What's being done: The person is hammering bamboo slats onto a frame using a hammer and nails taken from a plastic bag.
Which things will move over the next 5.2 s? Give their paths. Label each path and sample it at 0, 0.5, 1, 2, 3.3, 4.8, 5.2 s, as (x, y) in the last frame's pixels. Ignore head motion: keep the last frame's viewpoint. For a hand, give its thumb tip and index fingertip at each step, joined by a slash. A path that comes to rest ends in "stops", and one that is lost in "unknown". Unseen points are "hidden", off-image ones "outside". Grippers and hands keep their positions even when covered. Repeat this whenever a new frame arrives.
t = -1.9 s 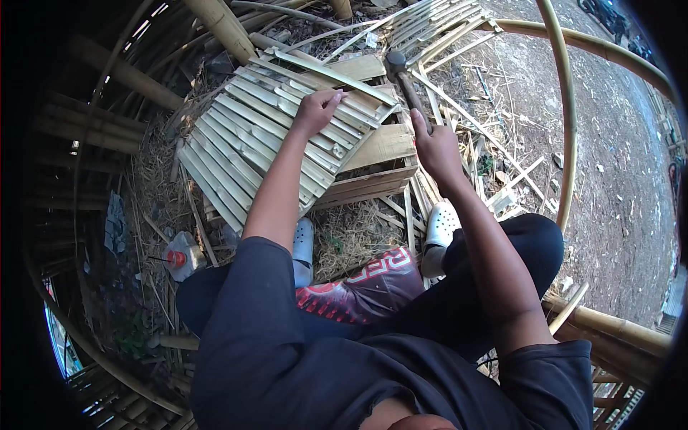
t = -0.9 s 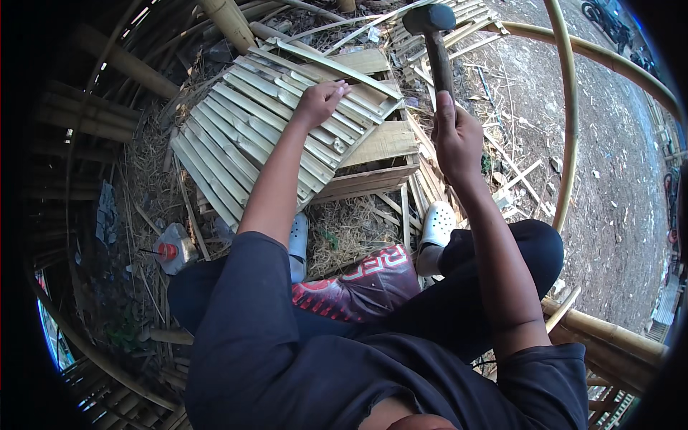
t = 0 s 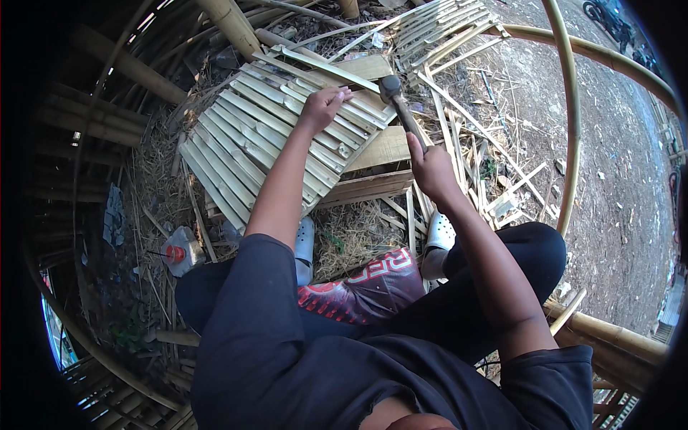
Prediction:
hammer with wooden handle: (404, 113) (456, 115) (481, 112) (434, 119) (376, 112) (397, 112) (397, 112)
bamboo slat panel: (279, 134) (276, 132) (275, 130) (254, 108) (183, 159) (195, 142) (174, 162)
left hand: (342, 95)/(350, 95) (341, 98)/(348, 100) (367, 139)/(359, 106) (324, 81)/(319, 49) (145, 87)/(136, 65) (202, 139)/(196, 109) (153, 161)/(141, 139)
right hand: (409, 138)/(421, 163) (459, 89)/(451, 127) (479, 71)/(469, 111) (431, 91)/(426, 100) (358, 92)/(377, 110) (378, 97)/(378, 105) (379, 95)/(396, 112)

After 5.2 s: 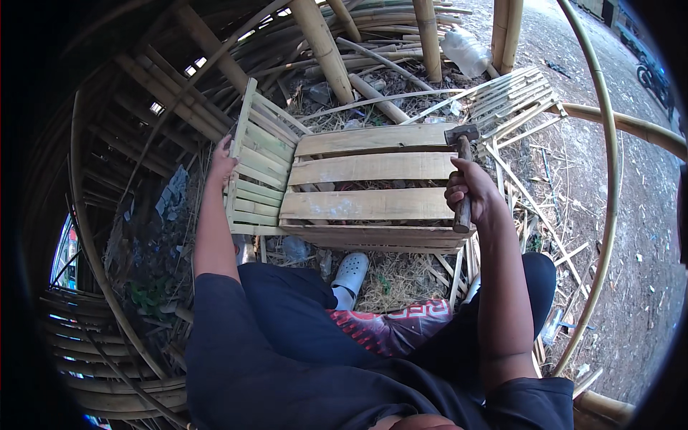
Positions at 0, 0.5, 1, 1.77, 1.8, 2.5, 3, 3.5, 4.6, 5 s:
hammer with wooden handle: (464, 174) (456, 168) (462, 165) (527, 177) (526, 178) (517, 188) (521, 182) (564, 128) (582, 109) (498, 69)
bamboo slat panel: (258, 167) (220, 184) (175, 142) (365, 114) (366, 113) (356, 126) (349, 126) (344, 126) (341, 127) (338, 129)
left hand: (240, 158)/(232, 135) (183, 154)/(179, 135) (115, 94)/(121, 61) (297, 21)/outside (304, 21)/outside (311, 23)/outside (292, 32)/(280, 4) (319, 29)/outside (325, 48)/outside (334, 54)/outside
right hand: (453, 158)/(464, 174) (445, 154)/(460, 170) (451, 147)/(464, 162) (516, 158)/(522, 173) (519, 160)/(523, 173) (508, 175)/(510, 184) (512, 164)/(515, 180) (582, 117)/(553, 140) (604, 104)/(568, 110) (514, 51)/(487, 95)

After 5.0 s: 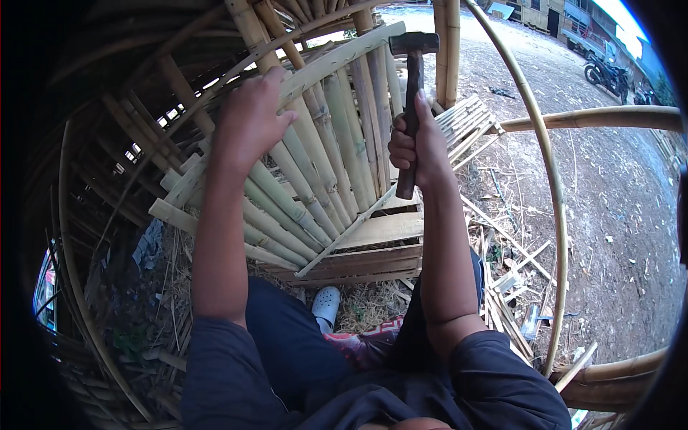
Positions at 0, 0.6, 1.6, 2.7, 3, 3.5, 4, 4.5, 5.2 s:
hammer with wooden handle: (413, 107) (456, 112) (416, 114) (487, 137) (397, 114) (454, 129) (448, 135) (489, 153) (535, 176)
bamboo slat panel: (303, 167) (309, 167) (305, 164) (305, 163) (294, 164) (306, 167) (300, 167) (327, 140) (351, 201)
left hand: (299, 113)/(291, 70) (304, 111)/(294, 71) (298, 101)/(286, 74) (306, 105)/(297, 70) (293, 102)/(281, 82) (316, 109)/(308, 78) (297, 110)/(288, 74) (273, 103)/(275, 66) (298, 192)/(293, 191)
right hand: (424, 92)/(407, 129) (474, 100)/(442, 120) (429, 100)/(406, 131) (510, 137)/(473, 133) (412, 97)/(387, 131) (478, 124)/(440, 130) (463, 125)/(439, 145) (502, 143)/(481, 157) (545, 165)/(527, 180)

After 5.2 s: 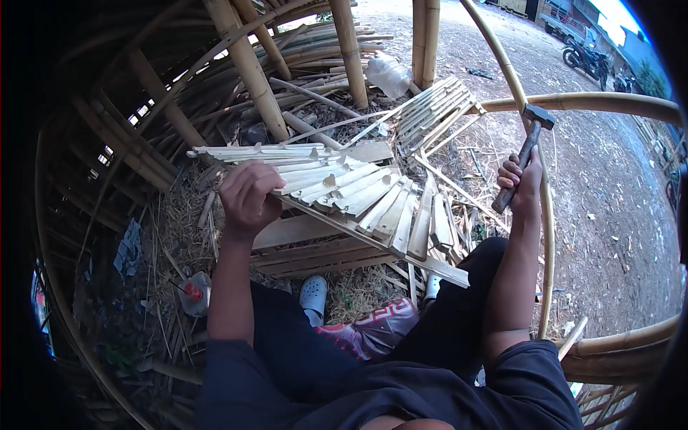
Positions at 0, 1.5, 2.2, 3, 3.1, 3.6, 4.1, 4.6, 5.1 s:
hammer with wooden handle: (523, 156) (466, 204) (453, 202) (448, 198) (449, 197) (446, 191) (451, 192) (460, 198) (461, 193)
bamboo slat panel: (339, 188) (310, 221) (307, 221) (298, 231) (295, 231) (298, 228) (298, 214) (312, 199) (328, 198)
left hand: (281, 181)/(276, 181) (214, 220)/(220, 206) (243, 223)/(265, 211) (212, 228)/(245, 206) (221, 226)/(246, 208) (238, 241)/(251, 214) (219, 231)/(229, 203) (232, 215)/(242, 191) (248, 208)/(256, 185)
right hand: (533, 145)/(516, 159) (452, 189)/(460, 195) (441, 186)/(454, 194) (435, 182)/(447, 190) (436, 181)/(448, 189) (434, 177)/(446, 185) (438, 176)/(446, 182) (449, 181)/(457, 189) (449, 177)/(457, 186)

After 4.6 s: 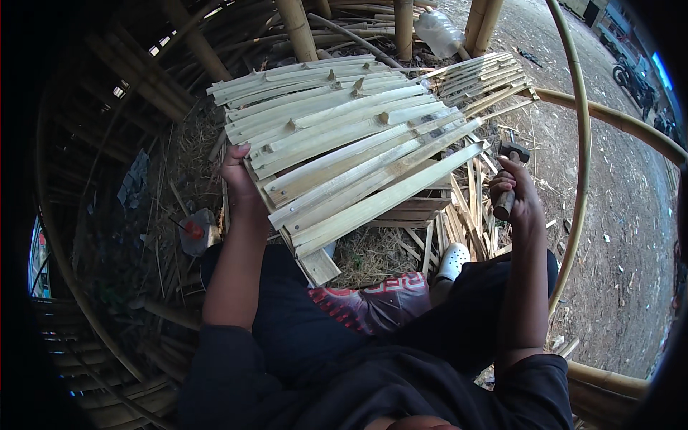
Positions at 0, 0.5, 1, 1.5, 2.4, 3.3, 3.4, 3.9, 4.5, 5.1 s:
hammer with wooden handle: (509, 178) (514, 167) (523, 174) (528, 174) (520, 175) (511, 167) (511, 168) (515, 170) (521, 175) (498, 170)
bamboo slat panel: (344, 140) (360, 145) (359, 145) (361, 149) (364, 151) (365, 157) (366, 157) stops
left hand: (244, 145)/(261, 119) (265, 140)/(279, 116) (263, 141)/(278, 122) (254, 143)/(256, 138) (261, 138)/(275, 141) (277, 157)/(285, 174) (282, 158)/(288, 173) (374, 222)/(359, 178) (357, 210)/(372, 188) (349, 218)/(373, 190)
right hand: (501, 156)/(507, 168) (503, 151)/(510, 165) (508, 163)/(513, 175) (513, 161)/(517, 173) (508, 161)/(512, 169) (496, 157)/(501, 168) (498, 157)/(502, 168) (500, 156)/(504, 167) (502, 160)/(506, 170) (475, 166)/(483, 179)

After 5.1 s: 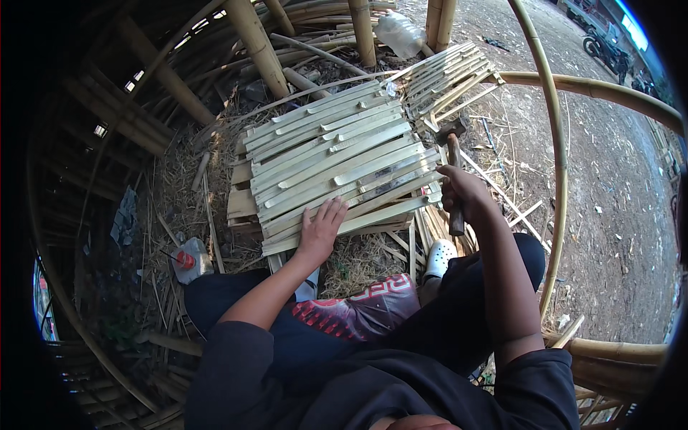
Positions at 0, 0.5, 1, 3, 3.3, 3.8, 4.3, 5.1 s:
hammer with wooden handle: (455, 172) (387, 147) (350, 147) stops
bamboo slat panel: (340, 167) (340, 167) (332, 167) (335, 161) (332, 159) (332, 161) (334, 162) (310, 165)
left hand: (327, 232)/(345, 203) (327, 249)/(341, 213) (268, 219)/(253, 193) (249, 179)/(258, 195) (243, 173)/(252, 189) (251, 181)/(256, 196) (247, 180)/(256, 193) (219, 185)/(230, 192)
right hand: (439, 167)/(448, 179) (391, 162)/(402, 170) (364, 163)/(370, 164) (423, 145)/(437, 156) (422, 143)/(433, 155) (420, 146)/(430, 155) (418, 144)/(425, 160) (398, 148)/(401, 158)

